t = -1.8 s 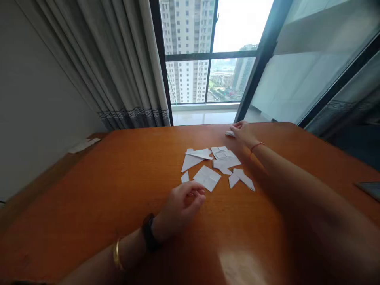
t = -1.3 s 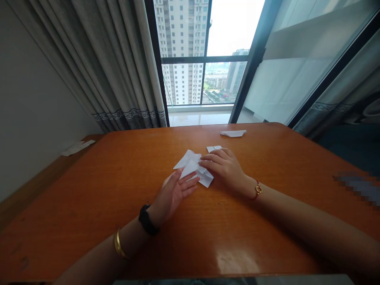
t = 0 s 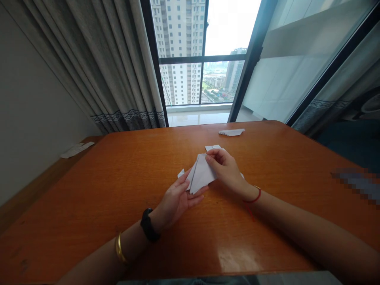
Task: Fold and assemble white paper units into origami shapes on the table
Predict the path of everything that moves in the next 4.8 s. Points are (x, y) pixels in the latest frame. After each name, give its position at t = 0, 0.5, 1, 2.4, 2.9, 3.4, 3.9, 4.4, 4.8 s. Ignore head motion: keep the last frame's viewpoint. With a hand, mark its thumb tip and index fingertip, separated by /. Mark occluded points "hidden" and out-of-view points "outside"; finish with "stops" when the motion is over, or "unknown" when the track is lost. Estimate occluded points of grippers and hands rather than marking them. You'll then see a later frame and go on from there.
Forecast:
white paper airplane: (202, 174) (200, 172) (197, 185) hidden (241, 140) stops
folded white paper square: (223, 157) (223, 157) (223, 157) (223, 157) (223, 157) (222, 152) (188, 175) (181, 176) (180, 183)
folded white paper square: (213, 148) (213, 148) (213, 148) (213, 148) (213, 148) (213, 148) (213, 148) (212, 150) (194, 181)
left hand: (193, 180)/(195, 168) (193, 181)/(193, 174) (191, 190)/(192, 189) (196, 189)/(198, 183) (197, 190)/(199, 184) (197, 191)/(201, 187) (190, 177)/(192, 168) (180, 174)/(184, 170) (176, 170)/(194, 170)
right hand: (206, 157)/(207, 156) (202, 164)/(201, 155) (201, 182)/(201, 183) unknown

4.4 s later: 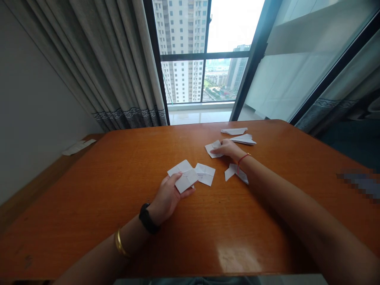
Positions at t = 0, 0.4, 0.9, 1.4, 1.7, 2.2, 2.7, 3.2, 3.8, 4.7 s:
folded white paper square: (183, 176) (183, 183) (177, 170) (177, 169) hidden hidden hidden hidden hidden hidden
folded white paper square: (214, 149) (195, 181) (184, 181) (184, 179) (184, 181) hidden hidden hidden hidden hidden
folded white paper square: (205, 174) (204, 174) (204, 174) (211, 160) (203, 174) (193, 180) (200, 185) (203, 188) (215, 169) (243, 152)
left hand: (182, 173)/(186, 169) (178, 169)/(196, 170) (180, 171)/(186, 169) (179, 173)/(181, 167) (187, 172)/(191, 170) (193, 177)/(191, 172) (197, 195)/(198, 183) (200, 194)/(195, 197) (200, 187)/(197, 184) (202, 194)/(202, 193)
right hand: (211, 151)/(218, 150) (197, 174)/(207, 179) (205, 165)/(208, 164) (213, 155)/(216, 154) (205, 160)/(209, 157) (196, 173)/(200, 160) (209, 188)/(205, 185) (207, 192)/(205, 190) (221, 166)/(224, 169) (249, 150)/(252, 150)

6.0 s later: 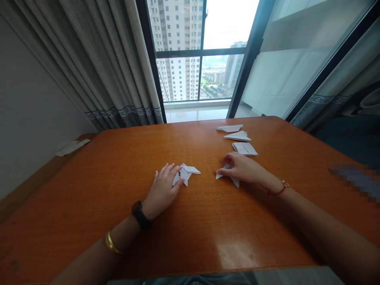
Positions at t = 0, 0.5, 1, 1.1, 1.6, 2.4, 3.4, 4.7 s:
white paper butterfly: (229, 173) (224, 180) (203, 171) (203, 169) (208, 164) (205, 164) (201, 176) (201, 175)
white paper butterfly: (189, 170) (189, 170) (189, 170) (189, 170) (189, 170) (189, 175) (194, 181) hidden
white paper butterfly: (179, 179) (179, 179) (179, 179) (179, 179) (179, 179) (179, 179) hidden (195, 181)
left hand: (182, 179)/(182, 168) (187, 182)/(190, 174) (186, 191)/(190, 174) (184, 189)/(190, 173) (188, 193)/(192, 174) (185, 179)/(187, 176) (187, 177)/(178, 170) (194, 185)/(188, 183)
right hand: (219, 169)/(224, 164) (223, 184)/(223, 174) (206, 177)/(205, 175) (206, 175)/(206, 173) (208, 170)/(209, 166) (207, 170)/(209, 167) (200, 182)/(201, 183) (199, 190)/(198, 190)

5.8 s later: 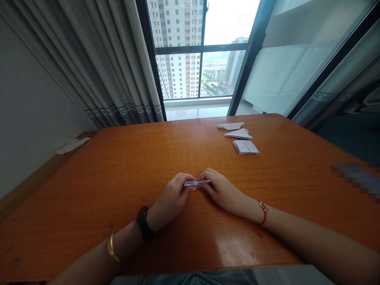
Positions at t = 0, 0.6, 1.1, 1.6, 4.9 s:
white paper butterfly: (197, 183) (199, 181) (198, 178) (254, 162) (256, 167)
left hand: (192, 184)/(195, 183) (199, 187)/(194, 190) (199, 188)/(193, 192) (196, 189)/(193, 192) (190, 229)/(210, 221)
right hand: (201, 183)/(198, 185) (199, 182)/(201, 181) (198, 185)/(202, 183) (255, 167)/(260, 164) (198, 191)/(205, 194)

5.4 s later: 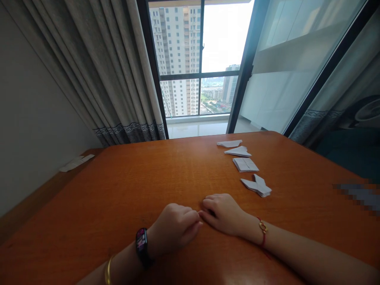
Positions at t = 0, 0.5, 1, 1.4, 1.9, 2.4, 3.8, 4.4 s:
right hand: (201, 213)/(208, 216) (201, 220)/(211, 220) stops

